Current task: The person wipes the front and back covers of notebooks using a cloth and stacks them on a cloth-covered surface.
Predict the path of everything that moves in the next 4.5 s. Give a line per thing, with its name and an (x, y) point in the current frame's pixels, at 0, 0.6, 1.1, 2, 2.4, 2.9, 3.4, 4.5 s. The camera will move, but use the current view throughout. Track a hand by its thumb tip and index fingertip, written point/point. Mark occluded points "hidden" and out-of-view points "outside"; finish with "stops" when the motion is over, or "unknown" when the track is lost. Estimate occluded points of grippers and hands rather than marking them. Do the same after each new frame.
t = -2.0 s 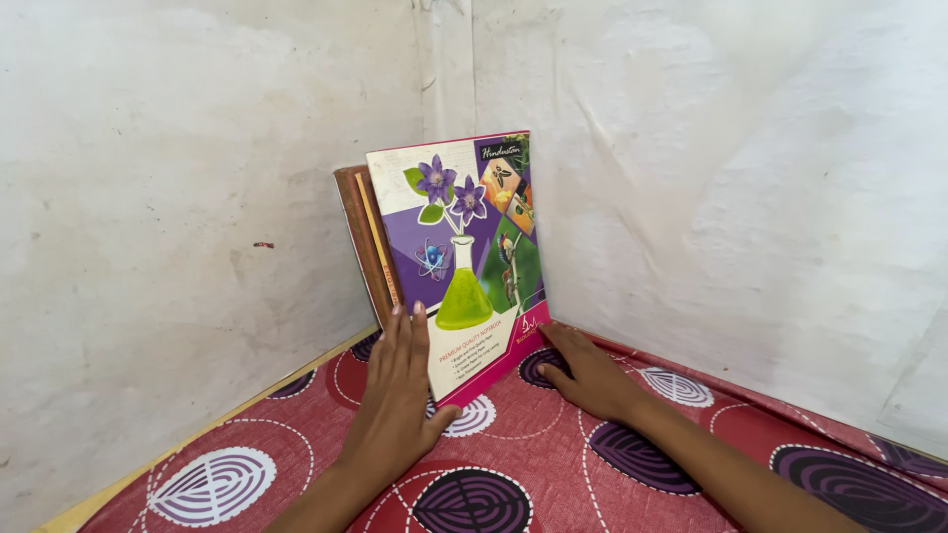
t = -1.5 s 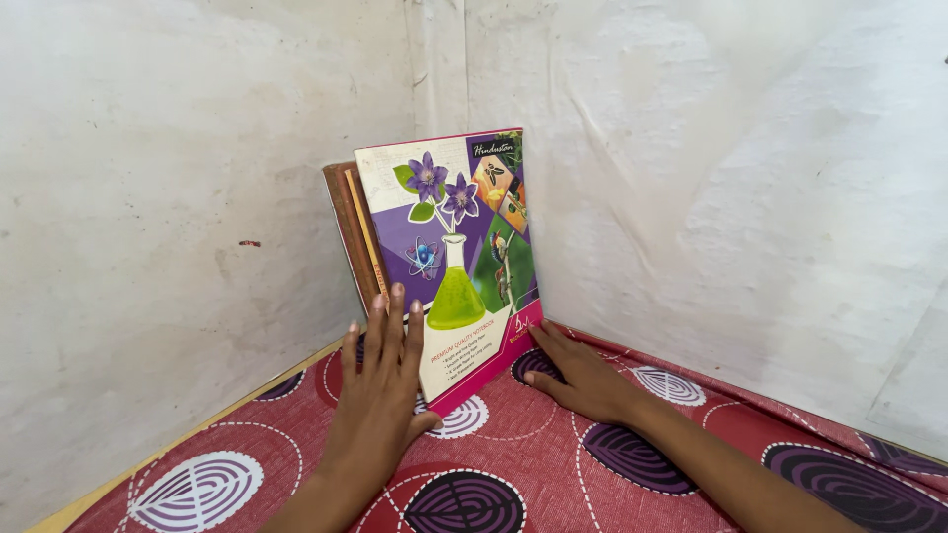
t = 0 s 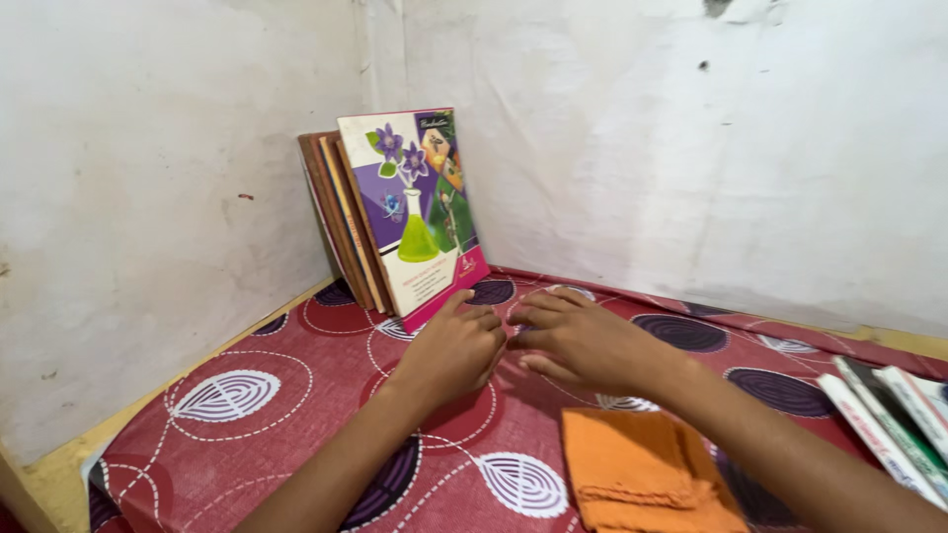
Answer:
orange cloth: (646, 474) (624, 499) (627, 505) outside outside hidden outside outside
left hand: (490, 352)/(488, 342) outside/(606, 457) outside outside outside unknown
right hand: (524, 367)/(514, 344) outside/(611, 480) outside outside outside unknown

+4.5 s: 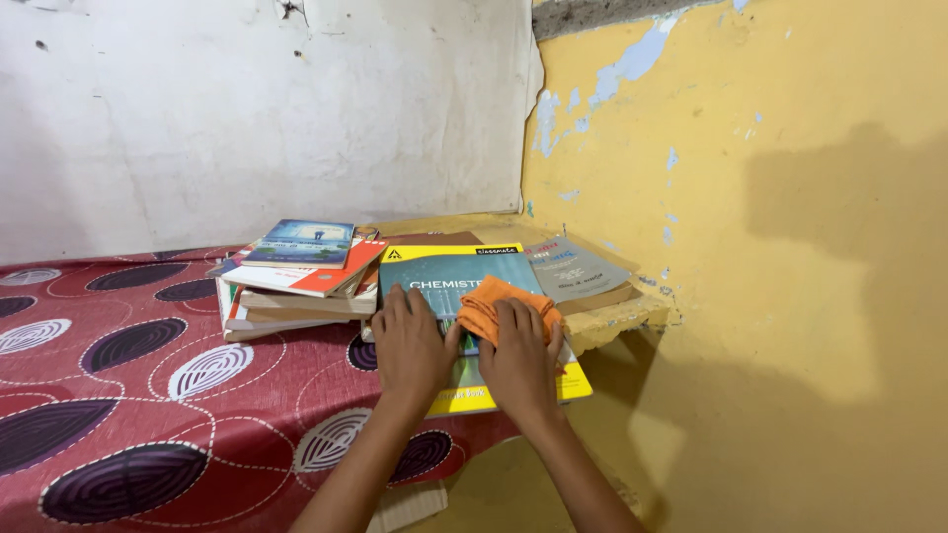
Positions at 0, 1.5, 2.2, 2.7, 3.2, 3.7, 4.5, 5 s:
orange cloth: (507, 312) (425, 386) outside hidden hidden hidden hidden hidden
teal and yellow Chemistry notebook: (471, 326) (367, 371) outside hidden hidden hidden hidden hidden
left hand: (458, 325)/(414, 296) (297, 362)/(309, 338) outside unknown
right hand: (484, 339)/(500, 300) (424, 440)/(420, 375) unknown

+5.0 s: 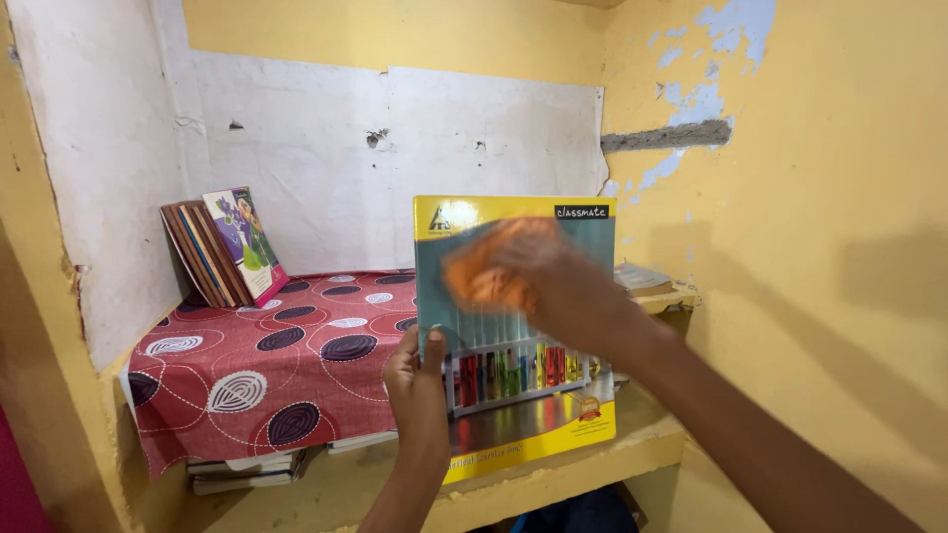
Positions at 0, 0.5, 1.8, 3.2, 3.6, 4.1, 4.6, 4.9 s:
orange cloth: (496, 266) (470, 182) (428, 266) (499, 420) (411, 319) (452, 245) (512, 135) (553, 371)
teal and yellow Chemistry notebook: (515, 338) (516, 349) (520, 363) (470, 355) (482, 370) (465, 360) (425, 349) (406, 329)
left hand: (438, 327)/(451, 330) (444, 338)/(457, 343) (456, 363)/(451, 350) (412, 367)/(403, 345) (418, 374)/(408, 348) (395, 370)/(390, 344) (340, 363)/(344, 343) (310, 349)/(310, 328)
right hand: (517, 285)/(474, 275) (504, 227)/(467, 187) (459, 286)/(438, 245) (495, 366)/(432, 373) (463, 332)/(378, 333) (485, 261)/(423, 240) (537, 180)/(508, 126) (551, 319)/(486, 313)

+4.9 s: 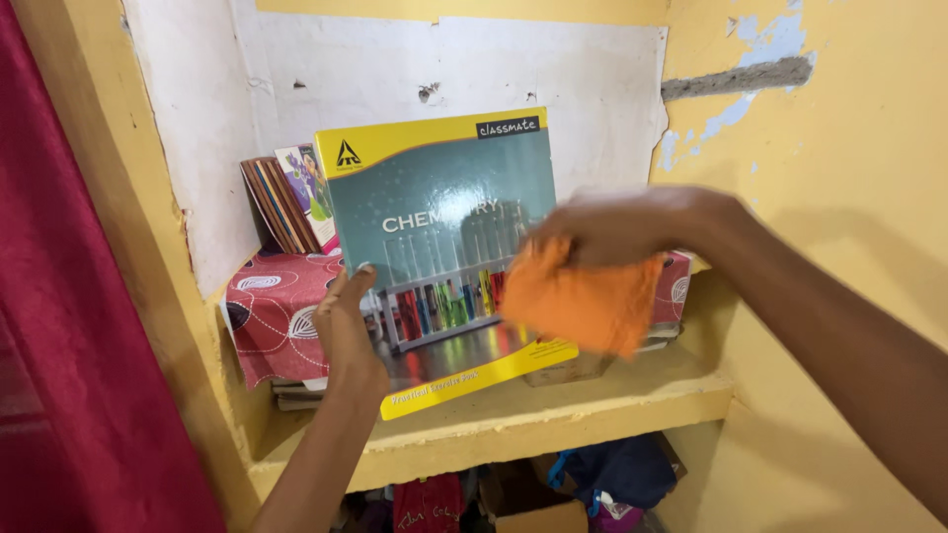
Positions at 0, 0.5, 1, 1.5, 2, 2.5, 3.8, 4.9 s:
orange cloth: (581, 296) (596, 275) (557, 264) (503, 182) (484, 149) (537, 199) (553, 311) (696, 413)
teal and yellow Chemistry notebook: (450, 259) (442, 269) (440, 273) (499, 177) (497, 191) (515, 197) (533, 239) (630, 266)
left hand: (368, 270)/(368, 255) (357, 273)/(357, 259) (356, 279)/(357, 269) (417, 178)/(420, 176) (421, 165)/(404, 167) (443, 184)/(439, 182) (469, 234)/(460, 232) (528, 259)/(526, 258)
right hand: (582, 248)/(522, 242) (594, 233)/(531, 243) (605, 263)/(589, 268) (544, 213)/(483, 184) (540, 205)/(498, 153) (586, 249)/(540, 199) (603, 337)/(539, 311) (793, 385)/(719, 359)

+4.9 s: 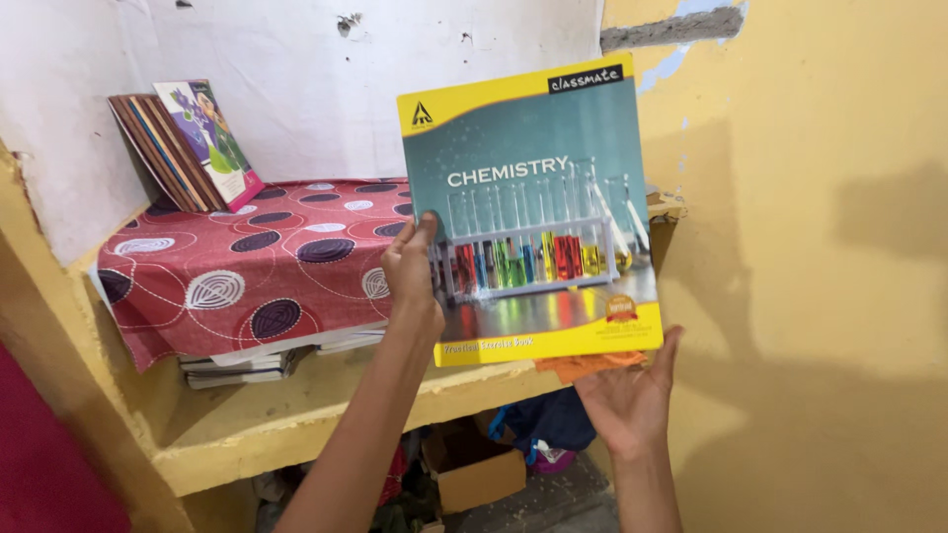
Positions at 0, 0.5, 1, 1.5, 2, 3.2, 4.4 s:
orange cloth: (592, 364) (591, 359) (590, 353) (549, 357) (656, 345) (556, 244) (480, 180)
teal and yellow Chemistry notebook: (533, 219) (561, 256) (548, 275) (532, 285) (548, 275) (549, 339) (517, 344)
left hand: (429, 213)/(430, 212) (472, 281)/(421, 251) (566, 334)/(560, 314) (489, 335)/(498, 341) (476, 338)/(487, 338) (476, 362)/(476, 345) (444, 375)/(446, 361)
right hand: (679, 333)/(615, 311) (595, 352)/(607, 352) (548, 369)/(566, 357) (499, 386)/(523, 355) (610, 381)/(669, 327) (596, 257)/(582, 234) (522, 233)/(482, 186)

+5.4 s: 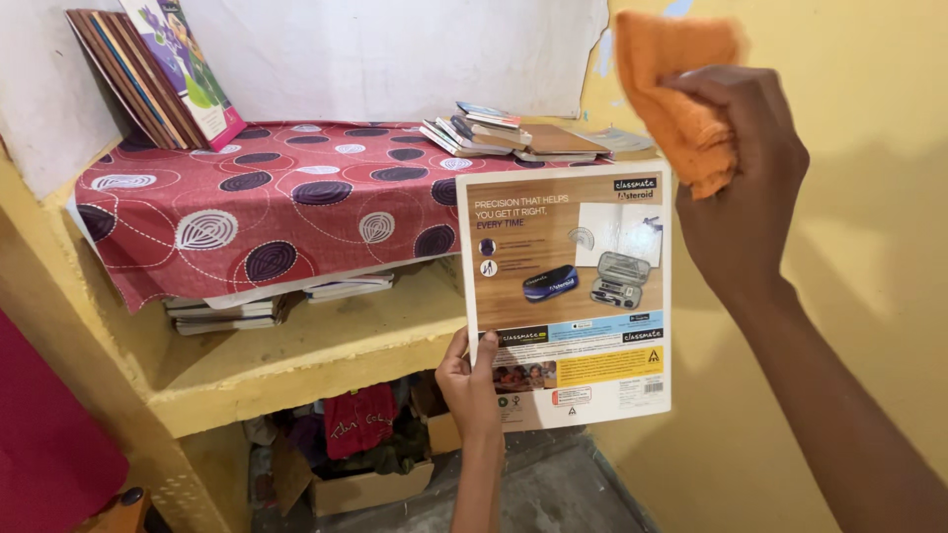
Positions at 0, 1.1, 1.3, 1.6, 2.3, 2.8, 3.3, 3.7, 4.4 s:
orange cloth: (678, 101) (660, 142) (682, 343) (629, 210) (584, 390) (617, 367) (667, 348) (613, 261) (511, 211)
teal and yellow Chemistry notebook: (569, 296) (533, 287) (532, 272) (584, 217) (559, 164) (568, 155) (557, 154) (553, 158) (420, 79)
left hand: (491, 332)/(491, 321) (452, 324)/(458, 310) (458, 305)/(440, 300) (506, 254)/(510, 244) (501, 194)/(504, 199) (497, 179)/(500, 176) (487, 186)/(490, 184) (483, 189)/(482, 188) (385, 112)/(386, 112)
right hand: (674, 150)/(662, 103) (687, 175)/(670, 148) (691, 302)/(658, 305) (647, 245)/(619, 220) (614, 368)/(577, 360) (638, 343)/(597, 327) (685, 327)/(642, 320) (653, 281)/(620, 259) (515, 195)/(511, 185)

